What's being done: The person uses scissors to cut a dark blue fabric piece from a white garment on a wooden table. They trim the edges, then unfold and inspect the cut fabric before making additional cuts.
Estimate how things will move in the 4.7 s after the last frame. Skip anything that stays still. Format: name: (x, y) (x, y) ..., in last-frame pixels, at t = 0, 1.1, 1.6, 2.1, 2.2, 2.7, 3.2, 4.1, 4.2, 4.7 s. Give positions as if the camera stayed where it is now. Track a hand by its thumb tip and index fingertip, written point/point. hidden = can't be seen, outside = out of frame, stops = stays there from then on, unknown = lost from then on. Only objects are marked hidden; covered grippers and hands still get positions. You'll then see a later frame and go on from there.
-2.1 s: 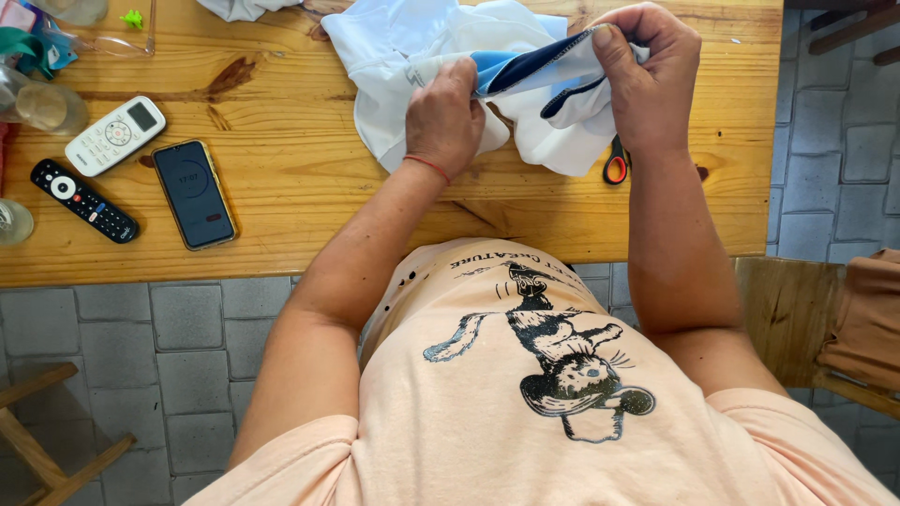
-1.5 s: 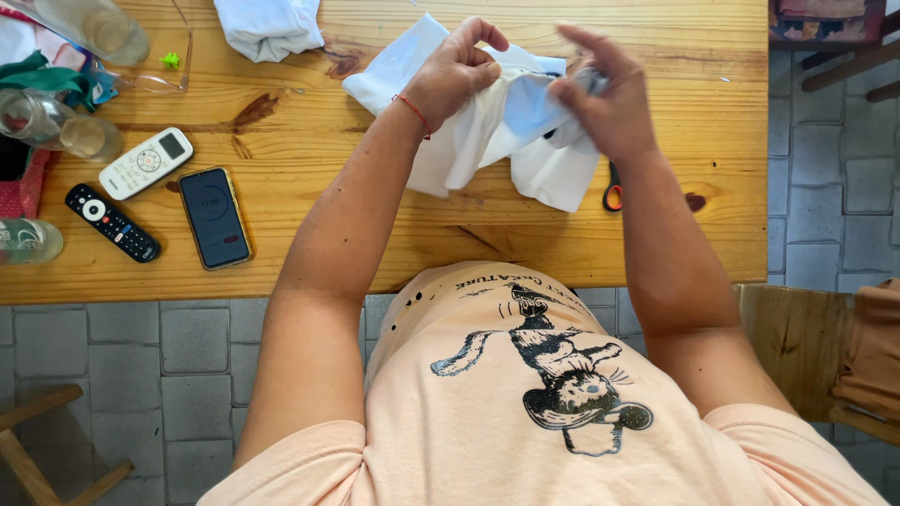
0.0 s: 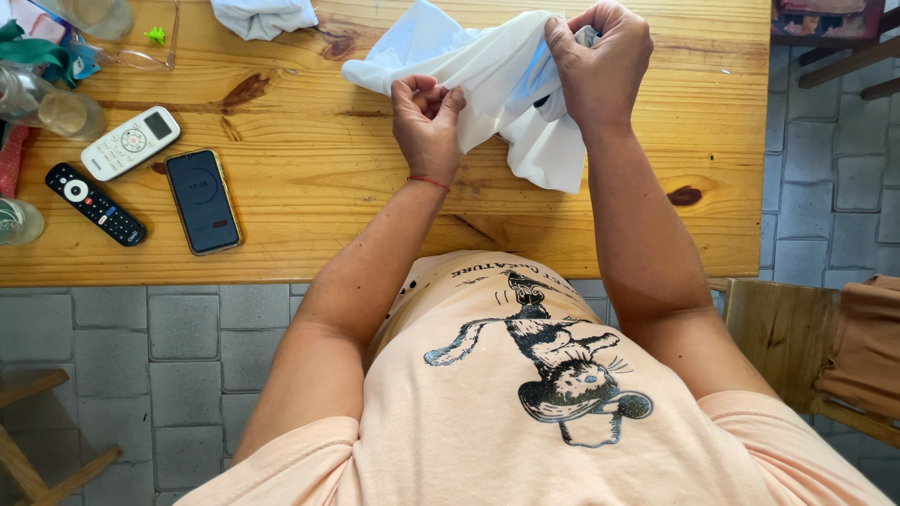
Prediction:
white garment with dark blue trim: (492, 84) (496, 87) (498, 79) (497, 71) (500, 87) (506, 92) (497, 85) (506, 106) (514, 113) (506, 108)
left hand: (461, 90)/(432, 87) (469, 62)/(464, 31) unknown
right hand: (549, 21)/(565, 37) (555, 31)/(571, 44) (570, 46)/(573, 40) (563, 40)/(572, 34) (549, 47)/(558, 42) (571, 85)/(552, 56) (524, 110)/(524, 94) (583, 82)/(590, 68) (582, 85)/(589, 71) (577, 99)/(586, 82)

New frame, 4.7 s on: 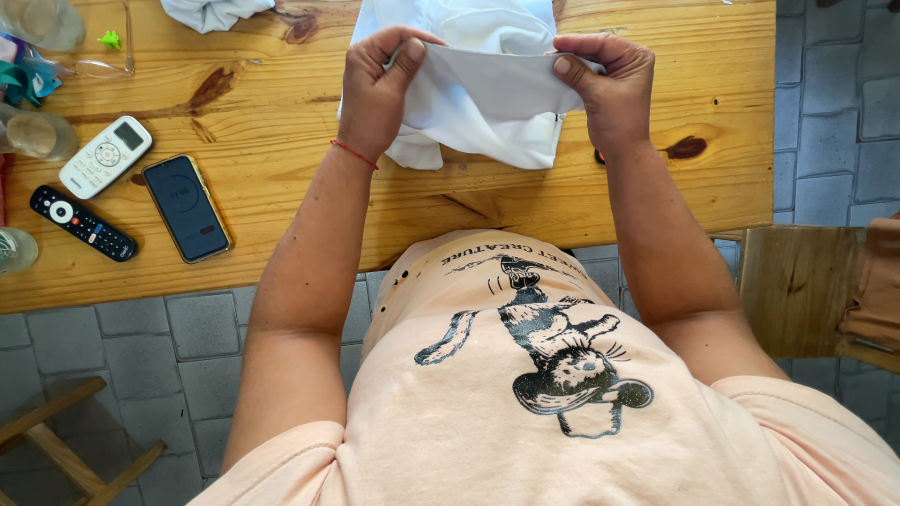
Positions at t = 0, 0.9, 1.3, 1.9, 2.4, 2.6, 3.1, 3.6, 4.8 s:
white garment with dark blue trim: (471, 82) (461, 65) (459, 58) (462, 56) (486, 52) (488, 55) (487, 55) (491, 59) (472, 43)
black and red scissors: (595, 133) (595, 133) (595, 133) (607, 110) (617, 104) (626, 107) (626, 109) (631, 93) outside
left hand: (426, 44)/(440, 50) (486, 100)/(497, 80) (523, 86)/(512, 85) (520, 73)/(505, 74) (533, 72)/(526, 64) (536, 71)/(527, 61) (534, 70)/(525, 65) (534, 70)/(528, 65) (540, 78)/(531, 68)
right hand: (550, 61)/(558, 41) (520, 87)/(528, 60) (516, 86)/(524, 60) (605, 155)/(626, 136) (618, 156)/(622, 135) (603, 161)/(627, 142) (617, 156)/(645, 143) (632, 136)/(635, 132) (546, 70)/(567, 56)

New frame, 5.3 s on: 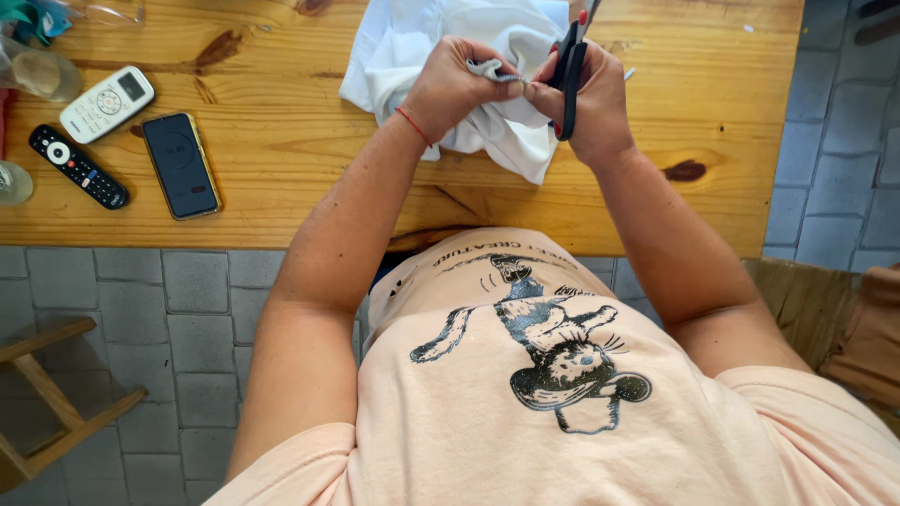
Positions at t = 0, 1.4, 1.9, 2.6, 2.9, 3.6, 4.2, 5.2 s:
white garment with dark blue trim: (471, 59) (473, 78) stops
black and red scissors: (574, 49) (568, 103) (575, 110) (563, 107) (560, 103) (568, 105) (576, 108) (567, 105)
left hand: (528, 88)/(516, 80) (506, 91)/(508, 77) (506, 88)/(502, 77) (505, 83)/(495, 80) (509, 92)/(503, 80) (510, 92)/(499, 82) (510, 97)/(503, 83) (514, 102)/(509, 84)
right hand: (520, 86)/(542, 78) (570, 155)/(624, 126) (575, 157)/(627, 134) (560, 161)/(613, 130) (560, 161)/(613, 129) (568, 154)/(620, 127) (576, 154)/(624, 132) (568, 153)/(623, 127)

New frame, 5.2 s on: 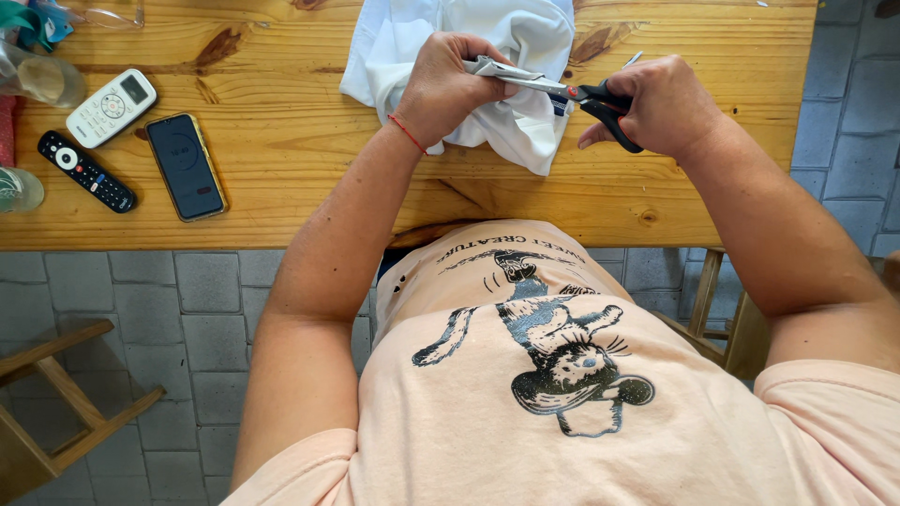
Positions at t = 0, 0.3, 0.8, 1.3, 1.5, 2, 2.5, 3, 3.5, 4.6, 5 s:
black and red scissors: (575, 93) (586, 99) (586, 99) (571, 91) (575, 92) (597, 94) (594, 98) (589, 100) stops
left hand: (521, 91)/(514, 73) (520, 84)/(508, 70) (525, 87)/(512, 71) (530, 89)/(516, 76) (526, 90)/(516, 73) (469, 97)/(464, 89) (498, 109)/(494, 78) (512, 86)/(515, 81) (516, 91)/(519, 84) (510, 78)/(506, 87) (523, 84)/(517, 91)
right hand: (577, 143)/(634, 114) (586, 148)/(644, 122) (584, 154)/(644, 125) (569, 146)/(623, 111) (577, 142)/(634, 112) (597, 142)/(652, 121) (598, 144)/(651, 120) (593, 146)/(646, 122) (591, 151)/(645, 122) (587, 146)/(641, 121) (585, 150)/(636, 123)

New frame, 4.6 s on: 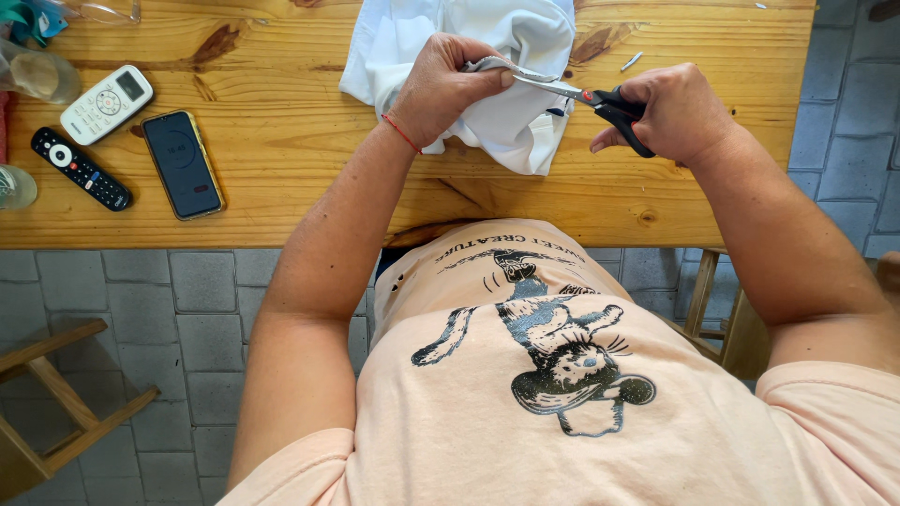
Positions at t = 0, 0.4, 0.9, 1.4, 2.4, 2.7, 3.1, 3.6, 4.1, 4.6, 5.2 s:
black and red scissors: (589, 98) (586, 97) (571, 91) (586, 96) (573, 86) (586, 88) (603, 88) (603, 95) (598, 100) (594, 103) (582, 96)
left hand: (514, 77)/(510, 86) (527, 83)/(521, 90) (527, 88)/(526, 91) (522, 79)/(523, 78) (531, 86)/(522, 87) (520, 81)/(524, 77) (475, 88)/(472, 83) (484, 78)/(490, 81) (522, 94)/(507, 88) (534, 93)/(523, 96) (537, 94)/(523, 98)
right hand: (589, 146)/(644, 122) (587, 150)/(639, 124) (572, 144)/(627, 111) (585, 144)/(643, 121) (574, 136)/(631, 105) (588, 134)/(644, 107) (605, 134)/(659, 114) (606, 142)/(656, 119) (601, 147)/(649, 124) (596, 150)/(646, 128) (583, 152)/(636, 117)

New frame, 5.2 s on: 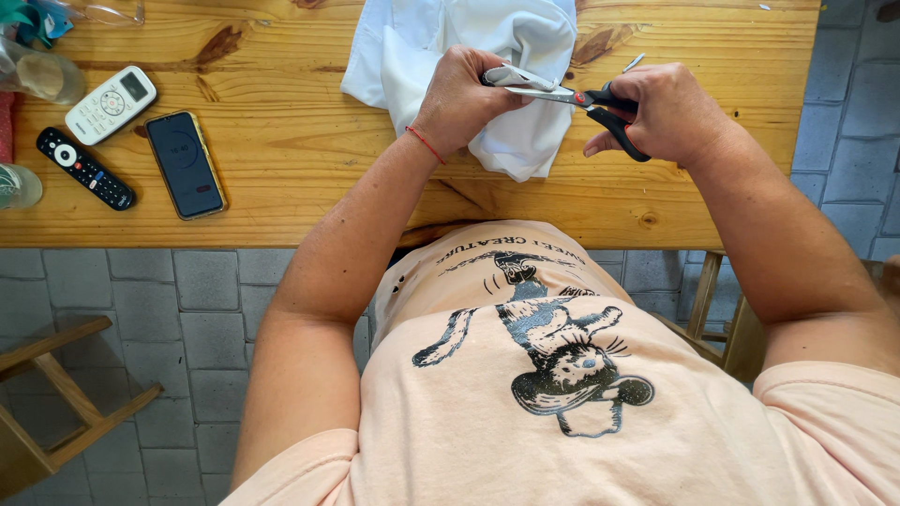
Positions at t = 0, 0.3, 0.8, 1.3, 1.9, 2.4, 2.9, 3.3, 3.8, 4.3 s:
black and red scissors: (582, 98) (587, 101) (592, 103) (578, 98) (576, 96) (602, 98) (611, 101) (608, 101) (603, 102) (596, 108)
left hand: (537, 96)/(522, 100) (524, 88)/(526, 83) (523, 89)/(522, 84) (528, 92)/(525, 88) (530, 92)/(523, 94) (486, 88)/(495, 71) (447, 59)/(445, 60) (497, 94)/(492, 83) (521, 98)/(510, 85) (534, 99)/(528, 91)
right hand: (583, 154)/(637, 119) (589, 149)/(644, 122) (593, 148)/(645, 126) (581, 151)/(635, 121) (579, 148)/(633, 117) (603, 145)/(657, 122) (612, 147)/(653, 131) (612, 146)/(664, 127) (607, 148)/(653, 126) (599, 155)/(647, 131)

